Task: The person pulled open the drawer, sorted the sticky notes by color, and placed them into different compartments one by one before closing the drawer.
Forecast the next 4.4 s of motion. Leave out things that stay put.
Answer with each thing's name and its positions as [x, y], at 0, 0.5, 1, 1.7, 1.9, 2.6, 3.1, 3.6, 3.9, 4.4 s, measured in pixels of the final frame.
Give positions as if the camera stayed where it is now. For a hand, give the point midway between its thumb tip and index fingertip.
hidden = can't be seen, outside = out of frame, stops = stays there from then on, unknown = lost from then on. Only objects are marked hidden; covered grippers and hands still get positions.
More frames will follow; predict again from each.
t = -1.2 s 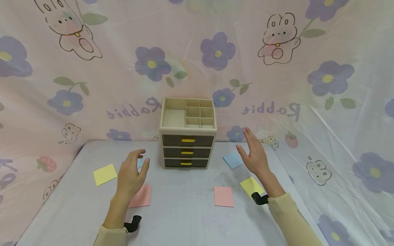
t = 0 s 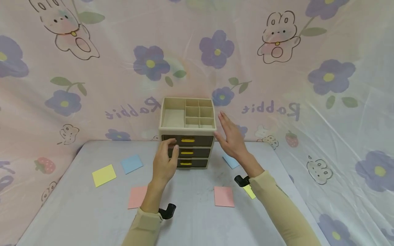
translucent gray drawer with gold handle: [188, 140] [188, 140] [188, 140] [188, 140] [188, 140] [187, 142] [187, 145] [187, 148] [187, 151] [186, 155]
left hand: [178, 143] [183, 141] [187, 142] [192, 140] [192, 140] [192, 143] [193, 149] [193, 154] [193, 160] [192, 166]

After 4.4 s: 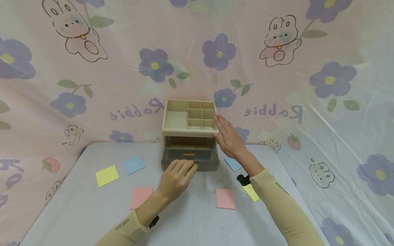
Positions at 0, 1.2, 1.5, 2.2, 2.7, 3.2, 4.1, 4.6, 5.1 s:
left hand: [196, 167] [196, 173] [187, 173] [145, 172] [143, 189] [140, 197] stops

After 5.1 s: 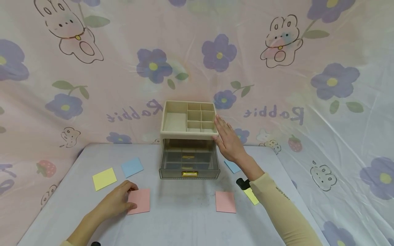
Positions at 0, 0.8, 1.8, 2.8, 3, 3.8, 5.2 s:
pink sticky note pad: [139, 202] [139, 202] [137, 192] [135, 163] [137, 157] [160, 140] [198, 156]
left hand: [138, 200] [134, 195] [131, 182] [124, 153] [124, 148] [148, 131] [193, 144]

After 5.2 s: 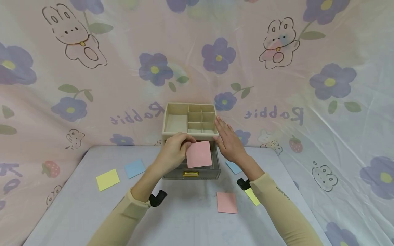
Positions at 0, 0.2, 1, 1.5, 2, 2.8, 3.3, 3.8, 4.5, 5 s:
pink sticky note pad: [199, 154] [201, 157] [204, 162] [205, 164] stops
left hand: [194, 144] [197, 146] [201, 155] [202, 159] [203, 162] [203, 160] [202, 145] [179, 125] [174, 124] [175, 124]

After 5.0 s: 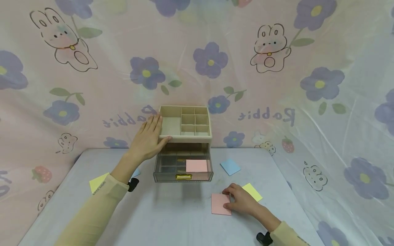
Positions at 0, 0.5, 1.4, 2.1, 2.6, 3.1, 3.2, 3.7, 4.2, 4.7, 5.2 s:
pink sticky note pad: [221, 204] [221, 204] [221, 204] [220, 201] [223, 189] [230, 173] [231, 169] [232, 156] [223, 151] [211, 150] [198, 152]
right hand: [224, 202] [224, 202] [225, 200] [227, 194] [232, 183] [239, 169] [240, 165] [243, 153] [236, 149] [224, 148] [210, 149]

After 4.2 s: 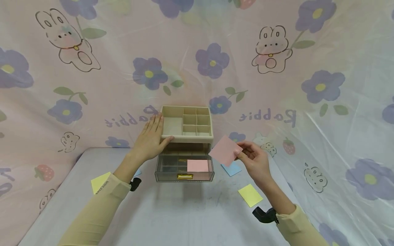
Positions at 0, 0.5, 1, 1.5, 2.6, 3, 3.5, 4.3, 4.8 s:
pink sticky note pad: [225, 151] [214, 150] [201, 152] [191, 155] [176, 160] [174, 163] [172, 165] stops
right hand: [238, 150] [226, 148] [213, 149] [202, 152] [184, 155] [180, 159] [177, 162] stops

